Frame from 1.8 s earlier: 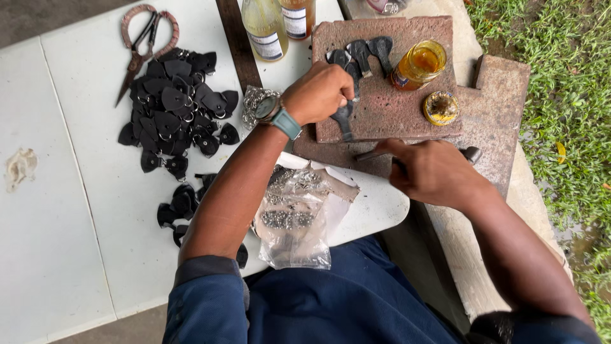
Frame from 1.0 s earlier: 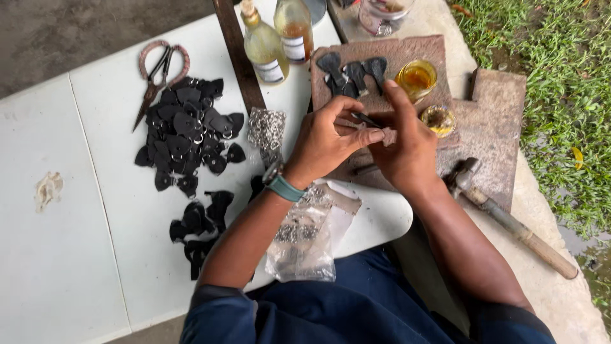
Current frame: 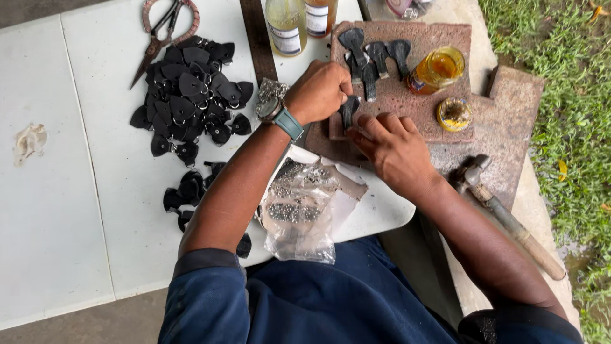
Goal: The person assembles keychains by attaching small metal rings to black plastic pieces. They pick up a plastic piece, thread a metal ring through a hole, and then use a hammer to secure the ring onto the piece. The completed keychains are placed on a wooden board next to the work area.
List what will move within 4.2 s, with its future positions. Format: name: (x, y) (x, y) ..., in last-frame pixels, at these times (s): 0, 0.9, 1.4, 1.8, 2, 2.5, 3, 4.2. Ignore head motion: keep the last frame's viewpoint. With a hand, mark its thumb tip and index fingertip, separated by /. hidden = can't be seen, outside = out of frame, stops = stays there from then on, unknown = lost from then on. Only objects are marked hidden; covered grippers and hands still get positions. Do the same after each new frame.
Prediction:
black leather tab: (348, 110) (256, 165) stops
black leather tab: hidden hidden (210, 168) (216, 166) (219, 169) (358, 134) (392, 128) (381, 113)
left hand: (345, 94)/(348, 93) (208, 145)/(211, 130) (201, 199)/(193, 192) (211, 167)/(210, 160) (223, 168)/(216, 160) (350, 124)/(350, 113) (385, 100)/(388, 99) (189, 186)/(177, 169)
right hand: (368, 150)/(352, 133) (394, 104)/(399, 72) (354, 93)/(342, 60) (359, 90)/(342, 53) (368, 88)/(347, 47) (553, 172)/(531, 90) (411, 161)/(395, 113) (223, 181)/(195, 142)

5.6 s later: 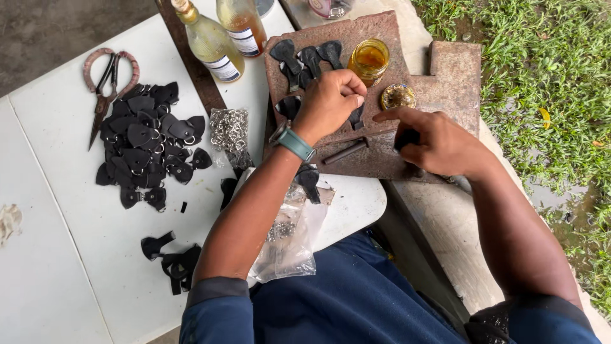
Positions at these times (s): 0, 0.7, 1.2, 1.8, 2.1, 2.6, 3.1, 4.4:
black leather tab: (356, 115) (355, 115) (327, 97) (330, 106) (328, 103) (339, 105) (314, 85) hidden
black leather tab: (406, 139) (404, 132) (402, 127) (344, 127) (355, 120) (349, 116) (338, 111) (365, 104)
left hand: (362, 99)/(362, 93) (357, 98)/(357, 95) (328, 82)/(330, 77) (336, 85)/(331, 87) (315, 100)/(322, 77) (338, 104)/(333, 102) (300, 80)/(303, 85) (358, 96)/(356, 90)
right hand: (411, 153)/(382, 117) (386, 142)/(356, 115) (402, 144)/(384, 110) (352, 141)/(339, 88) (360, 135)/(355, 79) (349, 115)/(367, 67) (318, 160)/(311, 102) (481, 90)/(490, 40)

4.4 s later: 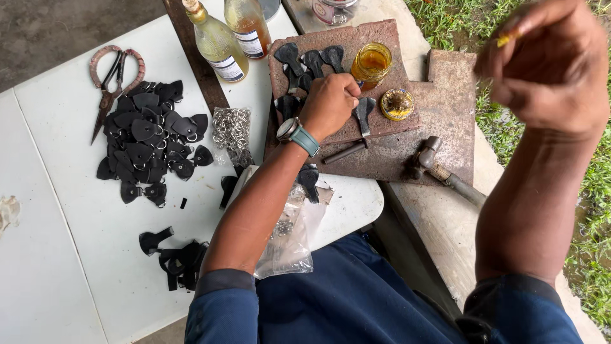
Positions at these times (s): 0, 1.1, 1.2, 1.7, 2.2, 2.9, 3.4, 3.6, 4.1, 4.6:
black leather tab: (308, 181) (308, 181) (308, 181) (323, 175) (313, 146) (308, 137) (305, 131) (301, 136) (295, 136) (295, 136)
left hand: (355, 99)/(354, 93) (327, 112)/(324, 116) (319, 157)/(311, 156) (313, 169)/(306, 167) (307, 138)/(308, 133) (376, 139)/(374, 134) (301, 114)/(305, 111) (299, 114)/(303, 110) (369, 155)/(364, 158) (368, 109)/(363, 82)
right hand: (476, 94)/(485, 46) (396, 182)/(382, 153) (383, 181)/(365, 148) (369, 178)/(374, 126) (386, 169)/(395, 125) (392, 178)/(370, 162) (437, 182)/(424, 161) (417, 169)/(398, 155) (407, 175)/(390, 163) (401, 122)/(400, 92)

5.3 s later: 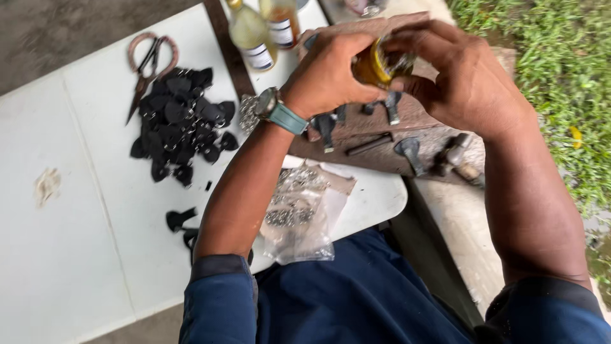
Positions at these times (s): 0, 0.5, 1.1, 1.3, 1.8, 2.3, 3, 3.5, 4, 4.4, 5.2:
glass jar of amber glue: (373, 65) (268, 94) (202, 182) (203, 181) (199, 185) (208, 189) stops
yellow jar lid: (394, 57) (270, 89) (199, 177) (200, 177) (196, 182) (203, 189) stops
black leather tab: (366, 46) (366, 46) (366, 46) (366, 46) (366, 46) (358, 51) (374, 58) (375, 89) (378, 96) (383, 95) (377, 96)
small metal ring: hidden hidden hidden hidden hidden hidden (443, 79) (420, 93) (416, 98) (412, 95) (404, 105)
left hand: (378, 95)/(371, 58) (282, 110)/(252, 70) (222, 189)/(185, 172) (224, 191)/(186, 172) (209, 181)/(179, 166) (357, 61)/(359, 42) (381, 55)/(377, 42) (376, 83)/(369, 73) (378, 89)/(372, 77) (386, 91)/(379, 79) (390, 99)/(382, 83)
right hand: (397, 88)/(398, 50) (276, 117)/(293, 77) (256, 128)/(266, 130) (256, 118)/(262, 118) (262, 114)/(252, 92) (445, 78)/(443, 71) (458, 80)/(453, 68) (442, 103)/(431, 80) (444, 111)/(426, 83) (419, 112)/(418, 86) (411, 114)/(407, 81)

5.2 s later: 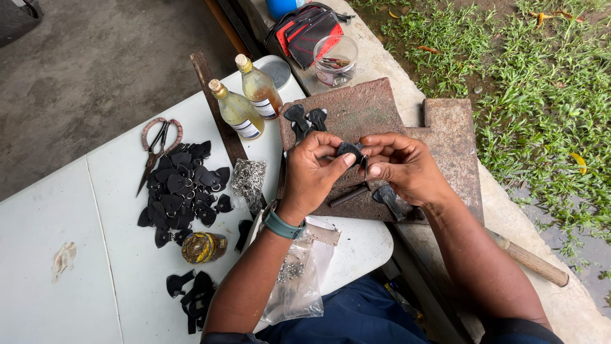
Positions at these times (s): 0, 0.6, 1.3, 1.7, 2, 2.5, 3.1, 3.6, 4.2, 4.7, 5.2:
black leather tab: (350, 153) (352, 156) (352, 158) (357, 154) (350, 155) (350, 157) (349, 159) (379, 148) (383, 130) (382, 124) (382, 124)
small metal ring: (365, 161) (367, 163) hidden hidden hidden hidden hidden hidden hidden (387, 133) (387, 133)
left hand: (349, 157)/(341, 145) (339, 152)/(350, 150) (339, 154)/(348, 153) (354, 166)/(358, 155) (346, 162)/(335, 137) (350, 163)/(351, 165) (350, 167)/(345, 171) outside (367, 311)/(381, 309) (321, 139)/(324, 116) (266, 130)/(274, 105)
right hand: (373, 168)/(367, 140) (368, 161)/(370, 140) (364, 163)/(369, 145) (364, 160)/(375, 141) (367, 162)/(371, 140) (368, 162)/(376, 138) (359, 171)/(370, 134) (391, 152)/(406, 123) (393, 132)/(385, 113) (335, 187)/(327, 162) (276, 208)/(281, 150)

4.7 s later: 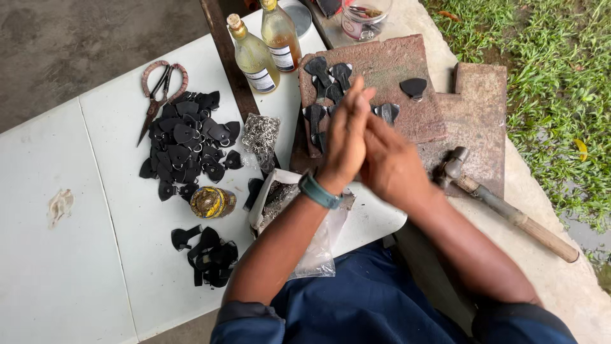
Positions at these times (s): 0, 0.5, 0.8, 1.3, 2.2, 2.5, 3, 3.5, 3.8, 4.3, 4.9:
small clear bag of metal rings: (261, 135) (261, 135) (261, 135) (271, 131) (302, 202) (303, 205) (307, 203) (309, 211) stops
black leather tab: (341, 75) (341, 75) (341, 75) (341, 75) (341, 75) (341, 75) (341, 75) (341, 75) (345, 83) (346, 78) (376, 116)
small metal ring: hidden hidden hidden hidden hidden hidden hidden (378, 163) (393, 147) (421, 119) (403, 119)
left hand: (355, 101)/(354, 77) (296, 88)/(301, 61) (279, 104)/(293, 84) (260, 139)/(259, 135) (308, 215)/(303, 222) (309, 219)/(306, 222) (309, 221)/(304, 223) (320, 159)/(313, 157) (338, 76)/(339, 65) (340, 84)/(335, 61) (361, 115)/(355, 103)
right hand: (364, 153)/(359, 127) (314, 170)/(313, 110) (288, 160)/(283, 113) (280, 147)/(275, 136) (350, 213)/(333, 205) (319, 227)/(314, 218) (328, 229)/(327, 221) (386, 168)/(379, 159) (420, 140)/(421, 132) (431, 120)/(426, 112) (434, 129)/(415, 105)

